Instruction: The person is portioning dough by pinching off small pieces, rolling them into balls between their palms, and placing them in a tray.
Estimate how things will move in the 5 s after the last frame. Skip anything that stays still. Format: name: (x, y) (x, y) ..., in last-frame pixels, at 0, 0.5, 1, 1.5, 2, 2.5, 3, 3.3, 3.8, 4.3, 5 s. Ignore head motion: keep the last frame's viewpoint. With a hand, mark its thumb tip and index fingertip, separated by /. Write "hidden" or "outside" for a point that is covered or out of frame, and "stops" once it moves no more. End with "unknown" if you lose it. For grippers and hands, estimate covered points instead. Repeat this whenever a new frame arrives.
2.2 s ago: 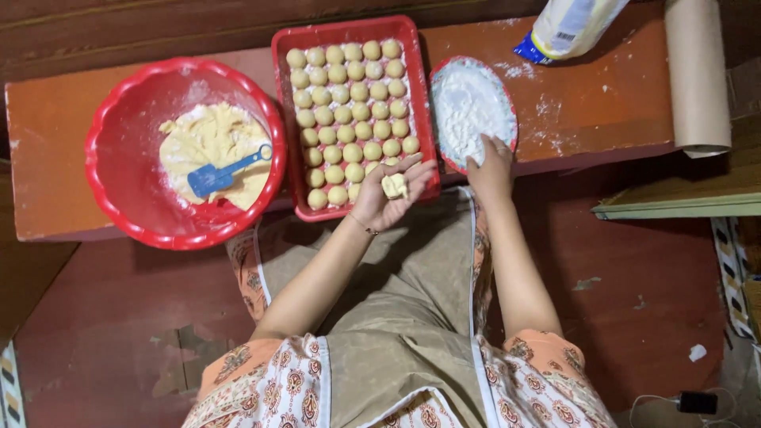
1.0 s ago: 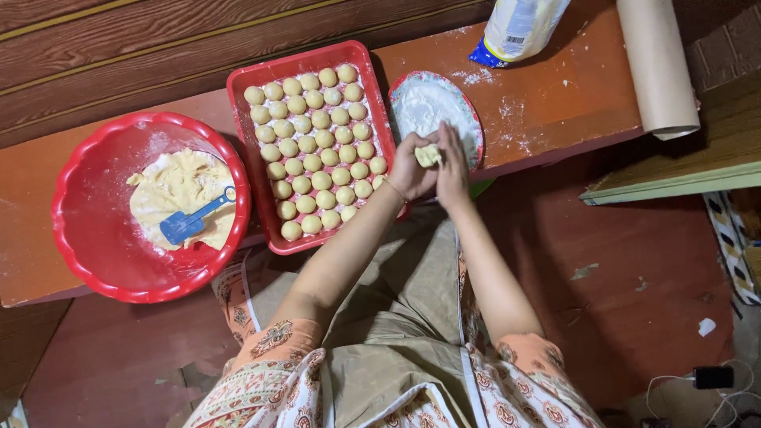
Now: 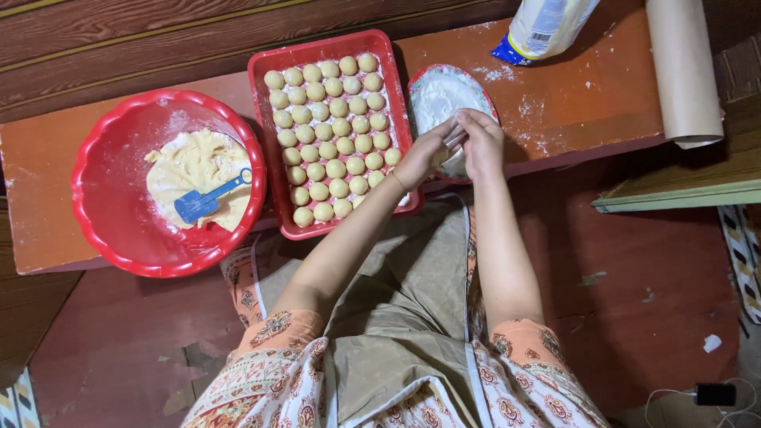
small pale yellow dough piece: (438, 158) (432, 156) (426, 154) (421, 142) (416, 142) (422, 148) (421, 146) (428, 146) (428, 144) (429, 143) (398, 148)
left hand: (444, 151)/(458, 113) (445, 148)/(457, 116) (426, 138)/(446, 114) (405, 111)/(428, 125) (411, 116)/(416, 123) (422, 128)/(438, 115) (419, 126)/(438, 109) (421, 109)/(445, 103) (436, 114)/(442, 120) (424, 111)/(445, 105) (404, 152)/(406, 147)
right hand: (458, 111)/(460, 109) (456, 110)/(458, 110) (466, 119)/(468, 116) (470, 127)/(469, 129) (453, 153)/(450, 146) (440, 131)/(429, 122) (452, 142)/(452, 124) (467, 136)/(462, 147) (457, 132)/(457, 126) (422, 153)/(435, 129) (403, 160)/(400, 143)

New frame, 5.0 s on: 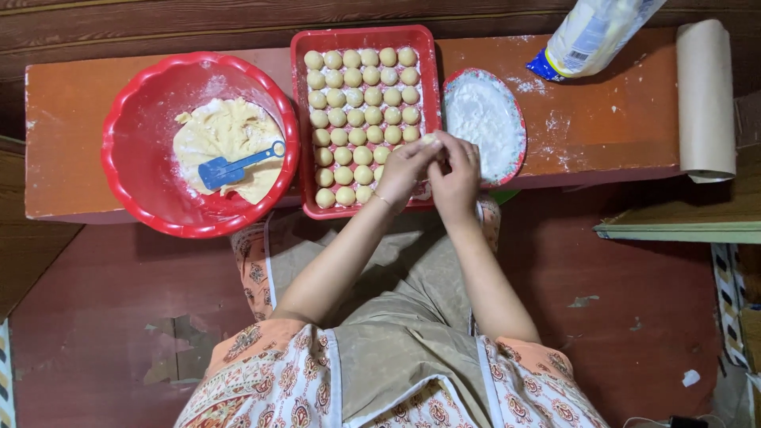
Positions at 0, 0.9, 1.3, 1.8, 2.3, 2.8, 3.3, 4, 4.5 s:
small pale yellow dough piece: (429, 140) (356, 156) (354, 168) (353, 167) (347, 166) (344, 165) (335, 164) (329, 183) (340, 193)
left hand: (434, 145)/(435, 142) (354, 163)/(353, 161) (350, 163)/(353, 165) (346, 171)/(346, 151) (334, 160)/(342, 155) (344, 164)/(344, 157) (343, 165)/(347, 156) (324, 160)/(336, 153) (330, 160)/(350, 143)
right hand: (433, 151)/(434, 134) (352, 166)/(364, 136) (359, 176)/(346, 171) (366, 168)/(369, 155) (340, 188)/(344, 164) (353, 190)/(347, 159) (343, 191)/(341, 177) (325, 206)/(319, 200) (337, 167)/(338, 140)

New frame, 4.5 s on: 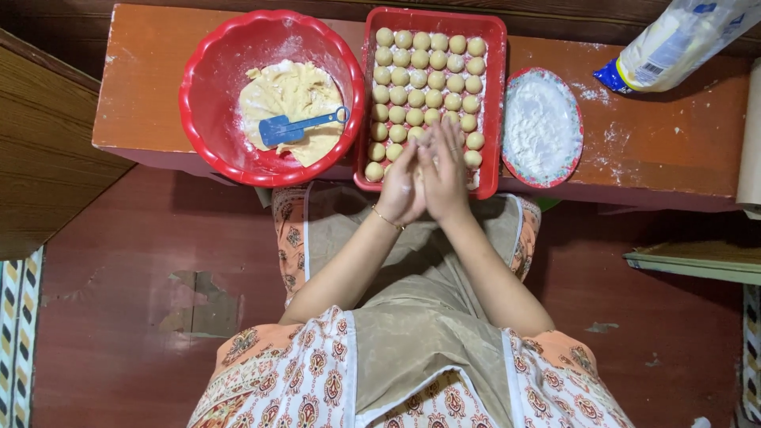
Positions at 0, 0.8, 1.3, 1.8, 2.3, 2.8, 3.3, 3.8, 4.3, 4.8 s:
small pale yellow dough piece: (419, 171) (436, 179) (428, 182) (443, 192) (451, 181) (434, 171) (443, 193) (454, 181) (437, 188) (434, 199)
left hand: (415, 137)/(435, 125) (436, 154)/(452, 143) (425, 148)/(436, 114) (449, 161)/(466, 150) (433, 154)/(457, 129) (430, 143)/(431, 105) (446, 166)/(450, 135) (448, 181)/(452, 136) (429, 164)/(438, 110) (435, 156)/(443, 116)
right hand: (426, 144)/(430, 119) (445, 151)/(447, 113) (447, 156)/(460, 112) (456, 164)/(460, 120) (458, 172)/(458, 126) (438, 185)/(444, 141) (469, 196)/(478, 121) (479, 157)/(493, 97) (481, 179)/(484, 111) (450, 202)/(448, 129)

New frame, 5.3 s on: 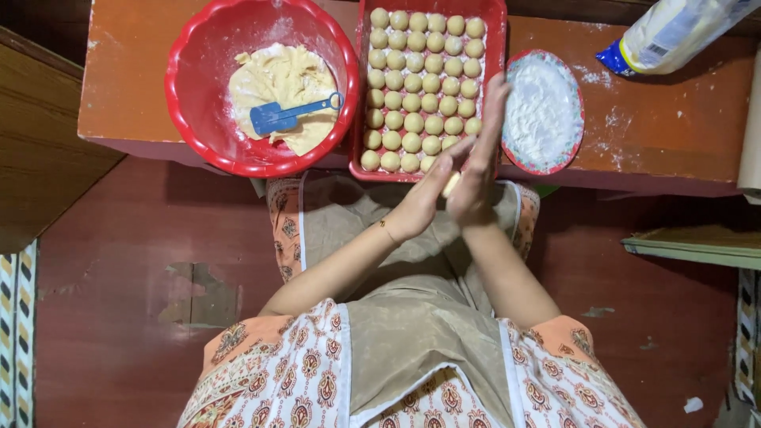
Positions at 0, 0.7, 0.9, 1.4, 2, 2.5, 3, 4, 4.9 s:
small pale yellow dough piece: (451, 184) (435, 167) (432, 169) (433, 169) (427, 177) (394, 160) (420, 154) (426, 167) (427, 181)
left hand: (447, 162)/(470, 137) (438, 177)/(436, 152) (431, 165)/(430, 151) (432, 169)/(431, 156) (428, 174)/(423, 162) (392, 156)/(388, 154) (425, 159)/(414, 142) (427, 174)/(424, 161) (427, 179)/(423, 163)
right hand: (475, 151)/(504, 84) (438, 171)/(447, 153) (434, 174)/(446, 159) (426, 181)/(437, 154) (432, 176)/(438, 160) (478, 178)/(494, 169) (447, 152)/(444, 140) (441, 161)/(440, 153) (432, 169)/(437, 160)

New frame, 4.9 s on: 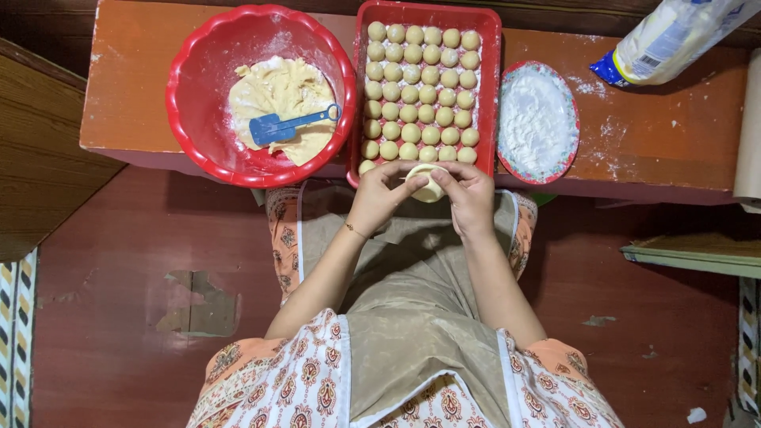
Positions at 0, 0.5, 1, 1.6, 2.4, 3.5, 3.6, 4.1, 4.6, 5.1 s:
small pale yellow dough piece: (427, 183) (424, 177) (413, 156) (433, 170) (424, 167) (427, 184) (426, 184) (421, 173) (422, 171) (384, 201)
left hand: (427, 182)/(423, 166) (418, 182)/(413, 167) (416, 160)/(412, 151) (423, 173)/(419, 164) (424, 173)/(415, 154) (419, 180)/(423, 172) (415, 180)/(423, 173) (411, 170)/(410, 163) (413, 167)/(415, 158) (383, 176)/(394, 188)
right hand: (432, 172)/(436, 162) (430, 183)/(441, 146) (423, 181)/(432, 150) (445, 160)/(461, 153) (434, 164)/(450, 156) (415, 193)/(420, 172) (416, 192)/(420, 174) (420, 200)/(422, 158) (412, 193)/(431, 153) (389, 206)/(385, 183)

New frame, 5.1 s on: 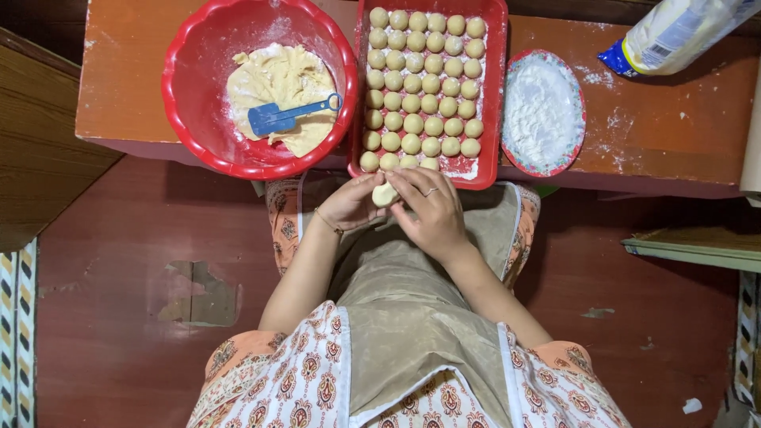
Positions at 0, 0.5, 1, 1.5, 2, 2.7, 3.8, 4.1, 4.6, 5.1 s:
small pale yellow dough piece: (384, 194) (384, 204) (360, 151) (382, 175) (404, 180) (429, 189) (402, 195) (392, 195) (440, 201) (463, 193)
left hand: (383, 168)/(394, 181) (378, 193)/(389, 195) (349, 152)/(354, 139) (372, 171)/(374, 162) (392, 176)/(391, 165) (409, 189)/(421, 185) (401, 159)/(417, 153) (368, 128)/(405, 102) (435, 178)/(439, 125) (449, 184)/(465, 133)
right hand: (388, 199)/(384, 175) (388, 204)/(387, 187) (373, 221)/(368, 195) (386, 198)/(406, 156) (396, 191)/(407, 166) (412, 178)/(413, 148) (406, 197)/(399, 141) (395, 201)/(397, 146) (448, 218)/(452, 140) (517, 182)/(558, 103)

